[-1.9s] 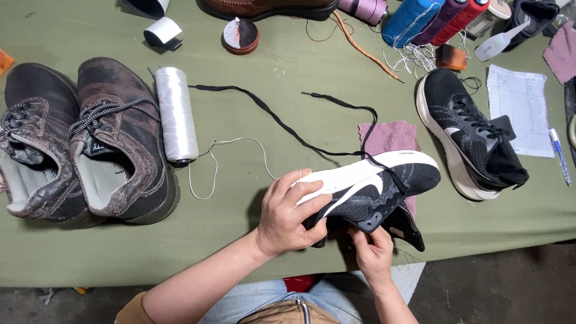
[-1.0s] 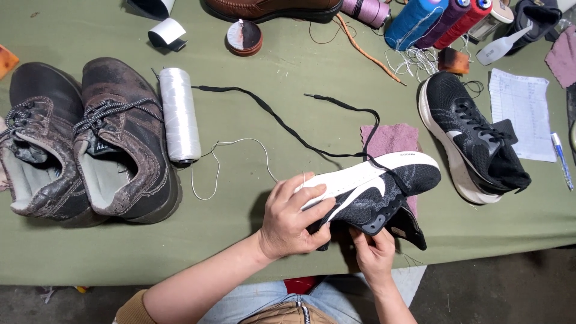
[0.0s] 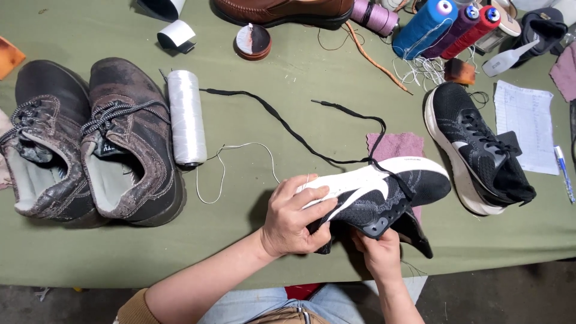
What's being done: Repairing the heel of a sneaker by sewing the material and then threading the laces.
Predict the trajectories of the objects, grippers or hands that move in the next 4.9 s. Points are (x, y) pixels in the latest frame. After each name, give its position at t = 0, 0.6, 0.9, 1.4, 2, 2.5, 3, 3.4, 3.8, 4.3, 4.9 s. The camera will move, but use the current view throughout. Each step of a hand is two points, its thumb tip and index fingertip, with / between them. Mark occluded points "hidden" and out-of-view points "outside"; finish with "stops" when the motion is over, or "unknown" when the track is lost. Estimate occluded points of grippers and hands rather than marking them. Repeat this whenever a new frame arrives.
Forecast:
black sneaker with white sole: (373, 198) (376, 204) (376, 204) (376, 202) (373, 192) (373, 187) (368, 183) (367, 177) (367, 171) (363, 166) (367, 177)
wooden-handled sewing awl: hidden hidden hidden hidden (358, 232) (357, 223) (349, 215) (349, 208) (351, 201) (334, 194) (348, 207)
left hand: (325, 220)/(334, 201) (325, 226)/(325, 211) (326, 226)/(326, 213) (326, 223)/(326, 210) (330, 215)/(328, 203) (329, 208)/(328, 194) (324, 200)/(322, 192) (322, 195)/(320, 186) (320, 190)/(315, 186) (318, 185)/(314, 179) (327, 200)/(327, 186)
right hand: (359, 228)/(360, 237) (368, 241)/(367, 248) (362, 241)/(364, 249) (359, 239)/(362, 244) (351, 231)/(352, 228) (348, 225)/(352, 216) (344, 220)/(347, 207) (345, 211)/(342, 196) (346, 201)/(341, 195) (335, 199)/(337, 186) (344, 211)/(348, 205)

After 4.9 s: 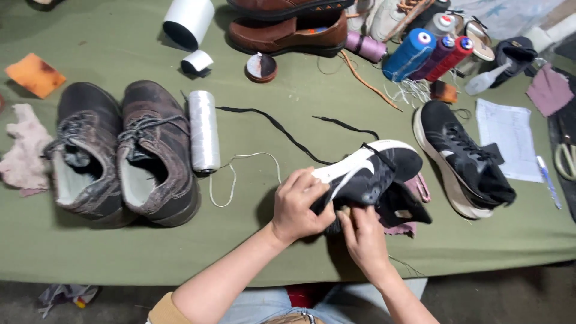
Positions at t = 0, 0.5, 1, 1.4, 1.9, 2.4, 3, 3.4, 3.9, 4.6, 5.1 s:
black sneaker with white sole: (362, 181) (363, 181) (361, 176) (361, 179) (363, 191) (366, 195) (363, 195) (363, 194) (366, 190) (367, 193) (371, 195)
left hand: (326, 199)/(326, 187) (329, 200)/(327, 187) (328, 193)/(326, 182) (334, 196)/(328, 185) (330, 184)/(332, 173) (329, 182)/(330, 182) (330, 178)/(326, 180) (331, 174)/(326, 178) (333, 166)/(329, 169) (339, 167)/(333, 168) (343, 166)/(337, 169)
right hand: (343, 214)/(346, 209) (347, 209)/(350, 220) (342, 202)/(344, 213) (337, 201)/(340, 205) (341, 212)/(344, 218) (342, 218)/(340, 214) (338, 219)/(348, 208) (341, 216)/(351, 207) (348, 211)/(347, 206) (346, 210)/(351, 207) (359, 205)/(363, 201)

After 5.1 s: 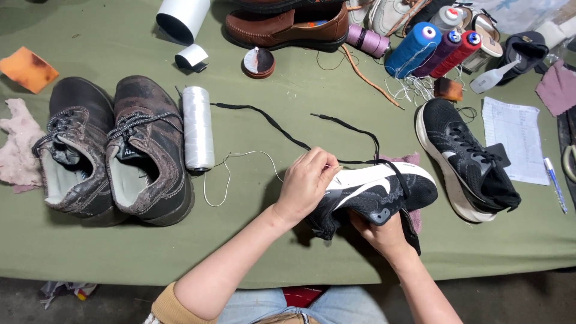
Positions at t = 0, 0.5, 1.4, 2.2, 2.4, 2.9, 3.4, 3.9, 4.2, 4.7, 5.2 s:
left hand: (338, 166)/(332, 168) (349, 167)/(347, 162) (339, 156)/(342, 148) (333, 146)/(335, 140) (327, 139)/(328, 134) (333, 142)/(332, 122) (334, 170)/(341, 174) (335, 171)/(332, 171) (336, 177)/(335, 174) (337, 178)/(334, 175) (341, 176)/(338, 176)
right hand: (355, 205)/(359, 201) (359, 209)/(361, 209) (352, 206)/(360, 206) (352, 202)/(364, 203) (355, 201)/(364, 203) (358, 202)/(360, 203) (355, 206)/(363, 207) (359, 205)/(360, 207) (367, 207)/(367, 209) (366, 211)/(367, 214) (363, 213)/(364, 217)

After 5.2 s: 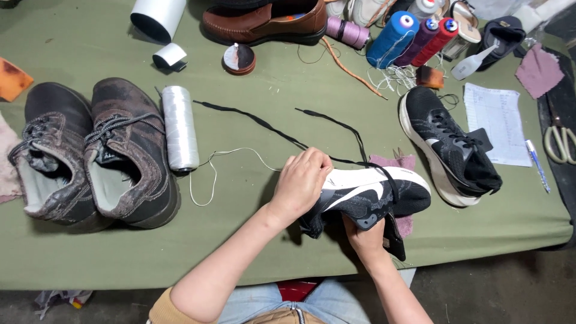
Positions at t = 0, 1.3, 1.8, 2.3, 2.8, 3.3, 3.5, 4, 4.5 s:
black sneaker with white sole: (358, 197) (362, 209) (364, 203) (363, 206) (365, 208) stops
white sewing thread: (234, 149) (239, 149) stops
left hand: (328, 172)/(325, 172) (336, 168)/(341, 163) (344, 209)/(325, 163) (332, 174)/(333, 173) (345, 159)/(348, 167) (348, 150)/(351, 155) (349, 146)/(352, 152) (350, 147)/(351, 153) (355, 147)/(349, 150)
right hand: (355, 207)/(356, 211) (352, 217)/(354, 224) (356, 220)/(358, 230) (357, 225)/(360, 236) (358, 223)/(361, 235) (357, 220)/(361, 234) (358, 219)/(362, 233) (360, 221)/(366, 236) (353, 215)/(362, 236)

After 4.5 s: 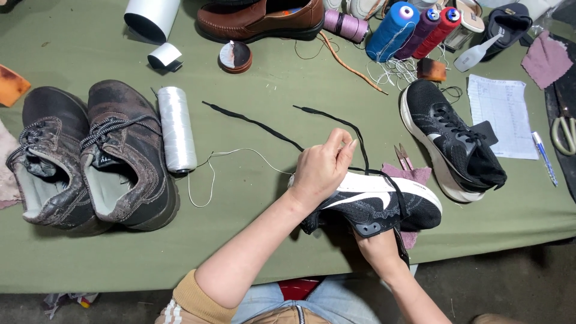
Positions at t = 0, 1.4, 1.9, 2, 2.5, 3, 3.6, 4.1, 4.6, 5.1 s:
black sneaker with white sole: (367, 202) (369, 201) (372, 205) (370, 208) (367, 209) (342, 196) (342, 197) (335, 190) (335, 192) (327, 198)
wooden-handled sewing awl: hidden hidden (370, 239) (372, 237) (409, 246) (382, 186) (391, 195) (373, 194) (383, 203) (390, 217)
white sewing thread: (235, 150) (234, 154) (236, 153) (235, 151) (236, 154) (235, 151) (274, 178) (226, 169) (228, 172) (218, 157)
left hand: (351, 143)/(346, 146) (355, 133)/(348, 138) (334, 171)/(338, 168) (336, 175)/(337, 175) (335, 176)/(328, 168) (310, 182)/(308, 178) (259, 174)/(268, 171) (312, 175)/(320, 172) (301, 189)/(306, 181) (300, 168)/(304, 176)
right hand: (353, 211)/(362, 232) (362, 223)/(362, 228) (362, 241)/(360, 237) (366, 239)/(365, 238) (387, 235)/(420, 214) (362, 183)/(362, 170) (368, 188)/(370, 179) (354, 190)/(359, 161) (365, 191)/(370, 169) (387, 199)/(383, 210)

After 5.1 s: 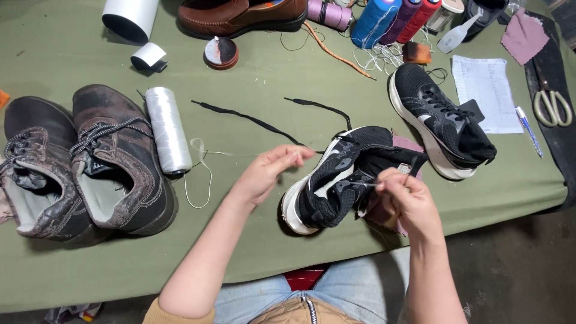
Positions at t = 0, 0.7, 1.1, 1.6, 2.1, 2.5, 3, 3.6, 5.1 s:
black sneaker with white sole: (340, 178) (340, 178) (309, 173) (308, 163) (312, 171) (314, 171) (318, 172) (313, 152) (316, 153)
wooden-handled sewing awl: (389, 198) (397, 208) (413, 147) (393, 155) stops
white sewing thread: (214, 153) (224, 155) (224, 158) (222, 155) (221, 158) (253, 169) (236, 178) (221, 164) (218, 167)
left hand: (297, 156)/(303, 164) (301, 160)/(297, 138) (280, 168)/(288, 167) (277, 166)/(285, 162) (271, 156)/(274, 145) (237, 144)/(239, 135) (225, 138)/(212, 136) (290, 170)/(282, 143) (281, 180)/(280, 190)
right hand: (385, 180)/(382, 191) (391, 165)/(387, 175) (402, 148)/(410, 133) (307, 167)/(308, 153) (319, 174)/(324, 163) (322, 174)/(324, 173) (450, 164)/(451, 159) (359, 140)/(343, 114) (425, 150)/(464, 130)

